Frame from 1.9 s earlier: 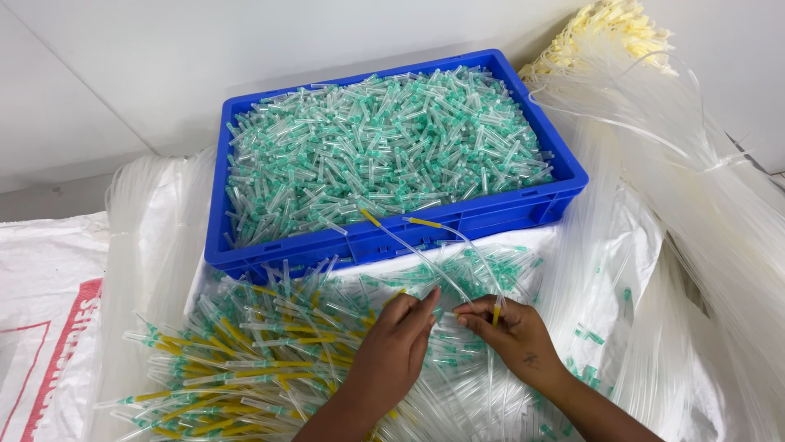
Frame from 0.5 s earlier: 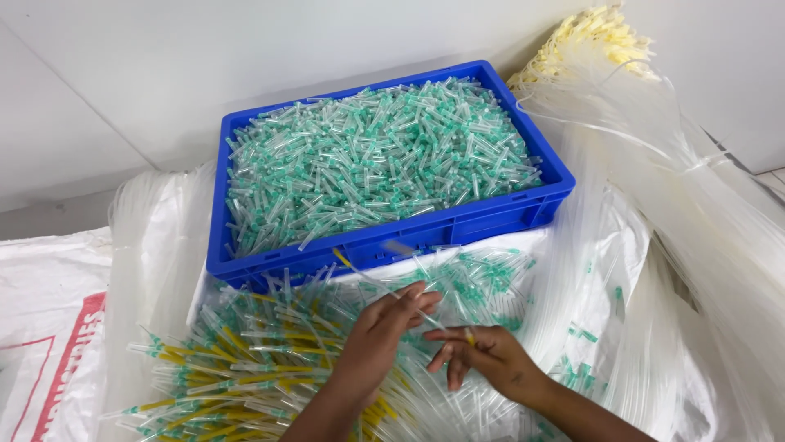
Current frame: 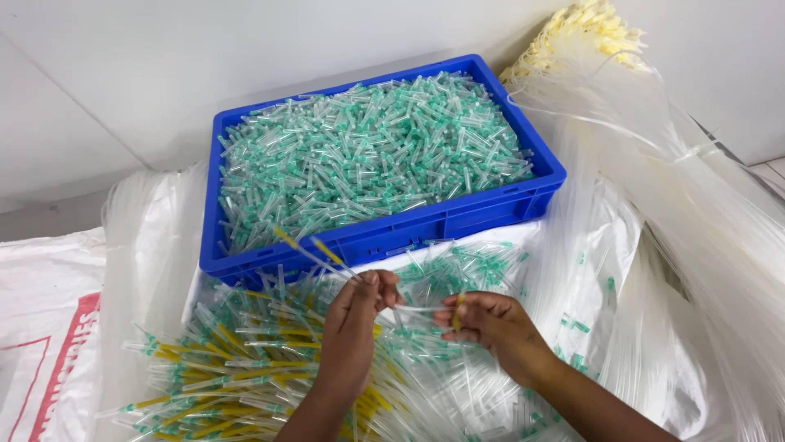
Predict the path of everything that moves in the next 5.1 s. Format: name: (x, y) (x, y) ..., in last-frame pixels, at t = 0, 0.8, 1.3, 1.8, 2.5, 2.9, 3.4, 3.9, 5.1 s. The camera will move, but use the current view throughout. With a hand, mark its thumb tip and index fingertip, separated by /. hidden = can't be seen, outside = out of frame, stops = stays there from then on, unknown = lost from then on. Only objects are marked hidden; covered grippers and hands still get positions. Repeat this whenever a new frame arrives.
clear tube with yellow tip: (457, 316) (490, 282) (461, 316) (452, 311) (445, 327) (285, 335) hidden hidden hidden
clear tube with yellow tip: (334, 270) (474, 346) (480, 393) (474, 395) (473, 408) (463, 300) (436, 318) (430, 320) (314, 312)
clear tube with yellow tip: (362, 280) (471, 352) (487, 398) (480, 399) (480, 420) (482, 402) (481, 418) (482, 415) (485, 383)
left hand: (369, 276)/(398, 286) (470, 362)/(457, 365) (393, 323)/(404, 312) (406, 320)/(402, 311) (411, 324)/(402, 340) (262, 290)/(254, 298) (413, 328)/(410, 318) (417, 321)/(417, 306) (307, 289)/(297, 308)
right hand: (463, 304)/(445, 304) (497, 272)/(474, 279) (457, 317)/(446, 303) (453, 314)/(443, 314) (449, 330)/(440, 329) (459, 296)/(436, 305) (445, 316)/(431, 340) (442, 323)/(438, 347) (484, 277)/(457, 280)

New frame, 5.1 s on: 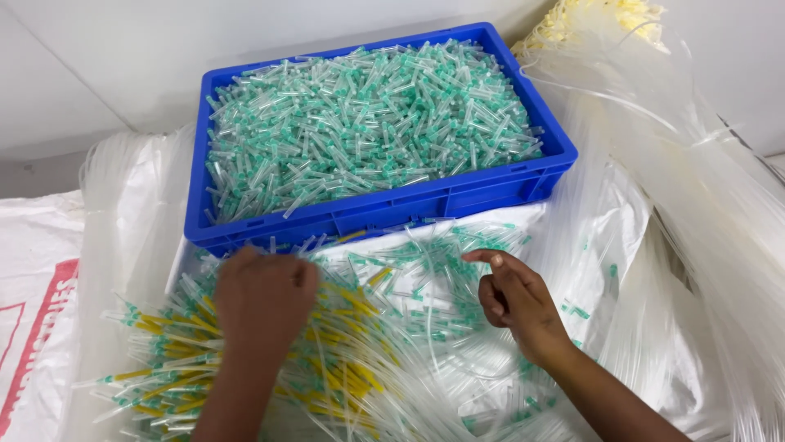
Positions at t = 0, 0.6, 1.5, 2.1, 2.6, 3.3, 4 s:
bundle of clear tubes with yellow tips: (693, 178) (693, 178) (693, 178) (693, 178) (693, 178) (693, 178) outside
clear tube with yellow tip: (491, 368) (466, 399) (469, 411) (470, 411) hidden hidden hidden
left hand: (313, 265)/(302, 284) (400, 320)/(397, 311) (414, 314)/(419, 299) (411, 327)/(392, 337) (234, 368)/(234, 354) (277, 375)/(255, 351) outside
right hand: (496, 261)/(466, 263) (452, 304)/(426, 307) (454, 314)/(435, 325) (438, 341)/(439, 317) (677, 195)/(722, 164) outside outside

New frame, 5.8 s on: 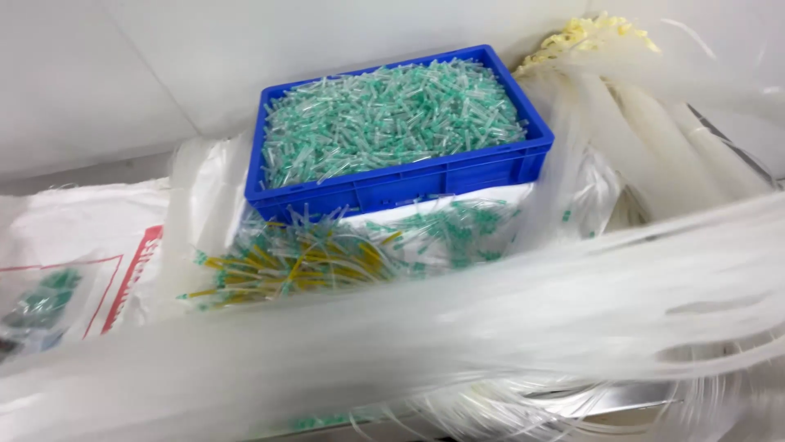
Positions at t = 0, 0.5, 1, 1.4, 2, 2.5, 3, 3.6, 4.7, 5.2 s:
bundle of clear tubes with yellow tips: (454, 325) (484, 391) (390, 319) (478, 291) (490, 282) (520, 268) (527, 270) (527, 243) (489, 279) (484, 274)
pile of yellow-tipped tubes with green connectors: (294, 264) (294, 264) (294, 264) (294, 264) (294, 264) (286, 297) (270, 304) (294, 282) (276, 277) (276, 277)
right hand: (684, 300)/(658, 288) (566, 356)/(545, 338) (500, 286)/(478, 273) (474, 300)/(442, 282) (490, 277)/(467, 286) (490, 256)/(484, 252) (511, 261)/(501, 251) (504, 237)/(497, 230) (468, 285)/(458, 282) (459, 271)/(457, 267)

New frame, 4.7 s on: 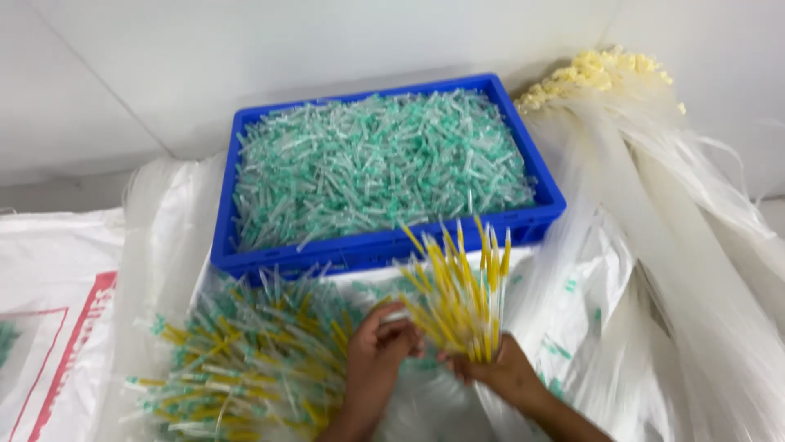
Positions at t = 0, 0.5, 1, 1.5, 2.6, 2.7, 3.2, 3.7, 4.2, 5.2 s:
left hand: (409, 331)/(405, 311) (436, 345)/(442, 339) (416, 341)/(414, 328) (410, 334)/(410, 314) (432, 357)/(427, 356) (426, 354)/(418, 362) (409, 324)/(409, 315) (451, 361)/(449, 361) (414, 329)/(410, 326) (437, 357)/(442, 340)
right hand: (461, 363)/(449, 356) (452, 351)/(448, 342) (455, 344)/(450, 337) (454, 345)/(451, 338) (457, 356)/(454, 343) (458, 353)/(454, 340) (457, 362)/(450, 352) (460, 346)/(454, 337) (453, 357)/(452, 347) (465, 358)/(457, 350)

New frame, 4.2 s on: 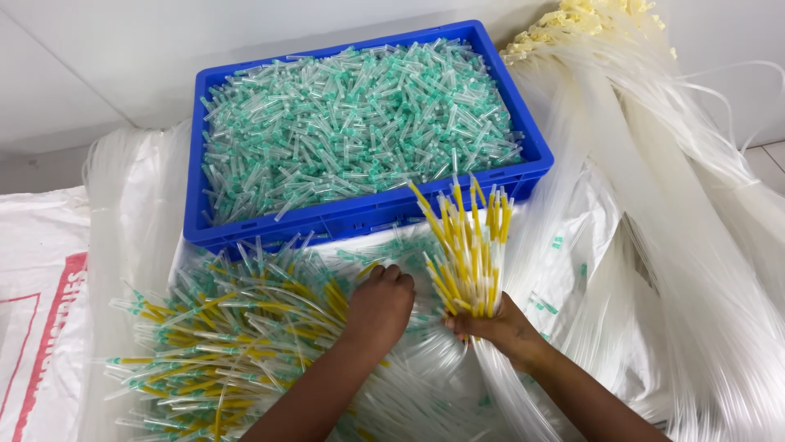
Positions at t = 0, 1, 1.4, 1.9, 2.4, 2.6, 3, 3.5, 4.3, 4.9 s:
bundle of clear tubes with yellow tips: (481, 319) (486, 324) (484, 324) (480, 327) (473, 335) (485, 319) (478, 324) (482, 318) (480, 323) (473, 325)
left hand: (408, 295)/(404, 292) (433, 327)/(439, 310) (433, 330)/(438, 315) (415, 334)/(407, 335) (425, 315)/(423, 291) (410, 311)/(407, 299) (432, 321)/(431, 319) (394, 314)/(404, 298) (437, 331)/(429, 333) (434, 316)/(429, 298)
right hand: (450, 325)/(448, 314) (462, 325)/(454, 317) (463, 326)/(454, 318) (460, 332)/(446, 311) (455, 339)/(443, 320) (464, 315)/(455, 308) (454, 329)/(447, 313) (453, 324)/(449, 311) (453, 331)/(452, 310) (448, 330)/(444, 323)

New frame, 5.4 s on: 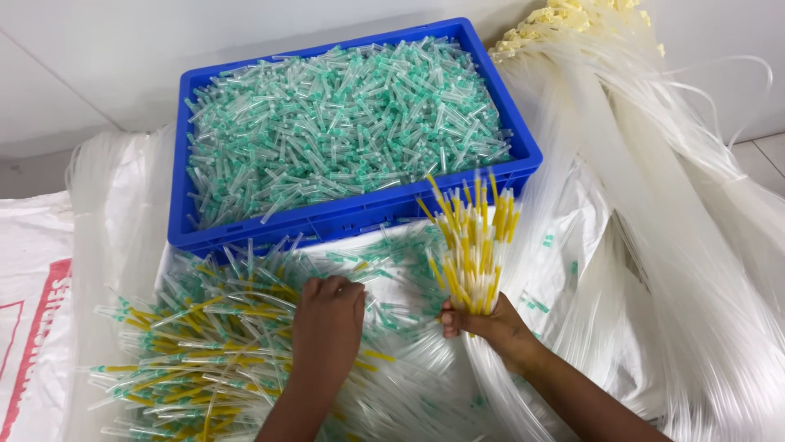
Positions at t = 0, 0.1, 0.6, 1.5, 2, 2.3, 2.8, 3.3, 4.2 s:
bundle of clear tubes with yellow tips: (476, 317) (475, 317) (476, 311) (480, 309) (478, 310) (462, 324) (473, 326) stops
left hand: (372, 302)/(371, 294) (369, 306)/(367, 296) (418, 328)/(419, 314) (420, 332)/(421, 312) (340, 312)/(334, 322) (396, 299)/(385, 267) (426, 327)/(418, 327) (367, 296)/(361, 286) (422, 333)/(422, 320)
right hand: (450, 318)/(447, 307) (448, 319)/(446, 306) (453, 309)/(448, 300) (454, 311)/(452, 299) (454, 308)/(451, 302) (441, 328)/(435, 317) (449, 337)/(439, 311) (443, 332)/(440, 319) (448, 326)/(442, 317)

